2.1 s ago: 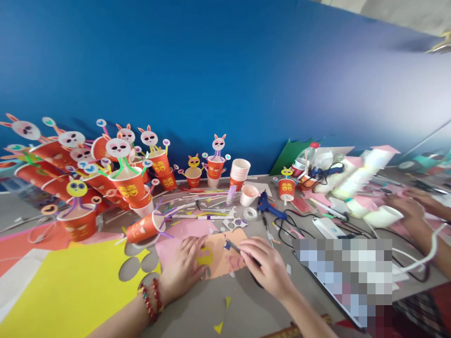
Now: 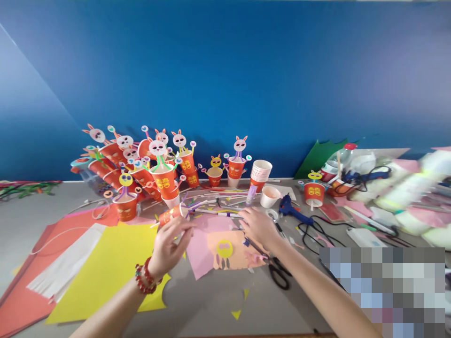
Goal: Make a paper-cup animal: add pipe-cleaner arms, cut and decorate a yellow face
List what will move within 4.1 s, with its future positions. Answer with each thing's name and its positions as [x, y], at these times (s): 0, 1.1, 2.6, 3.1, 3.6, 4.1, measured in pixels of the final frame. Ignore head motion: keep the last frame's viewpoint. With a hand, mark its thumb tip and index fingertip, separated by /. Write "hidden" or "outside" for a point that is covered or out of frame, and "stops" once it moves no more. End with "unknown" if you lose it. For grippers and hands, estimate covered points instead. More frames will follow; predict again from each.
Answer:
white marker with purple tip: [234, 215] [251, 272] [240, 238] [240, 242] stops
left hand: [190, 229]/[197, 227] [223, 273]/[222, 278] [213, 264]/[225, 261] stops
right hand: [243, 220]/[241, 220] [225, 265]/[231, 275] [228, 241]/[231, 244] [228, 243]/[231, 248] stops

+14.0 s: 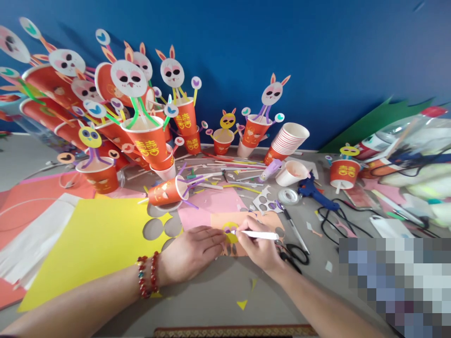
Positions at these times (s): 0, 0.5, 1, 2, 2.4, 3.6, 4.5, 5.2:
white marker with purple tip: [257, 235] [259, 234] [266, 229] [261, 228] stops
left hand: [217, 253]/[229, 247] [217, 254]/[229, 248] [218, 253]/[228, 249] [230, 254]/[235, 254] stops
right hand: [239, 229]/[242, 237] [240, 229]/[243, 238] [245, 223]/[248, 227] [246, 226]/[249, 233] stops

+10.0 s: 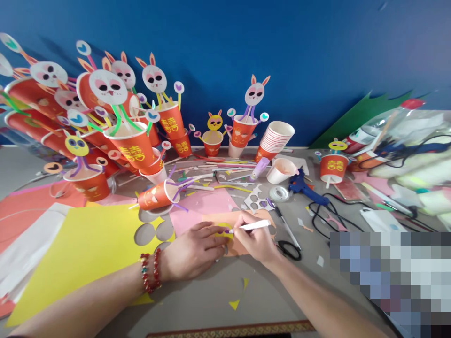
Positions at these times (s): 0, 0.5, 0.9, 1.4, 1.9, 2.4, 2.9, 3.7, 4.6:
white marker with purple tip: [252, 225] [251, 226] [250, 227] [252, 226] [253, 225] [252, 226] [252, 226] [263, 223] [250, 254]
right hand: [237, 227]/[240, 233] [236, 227]/[240, 234] [236, 227]/[239, 234] [237, 227]/[240, 233] [238, 226]/[240, 233] [238, 226]/[240, 233] [238, 226]/[240, 233] [245, 216]/[245, 220] [235, 250]/[233, 257]

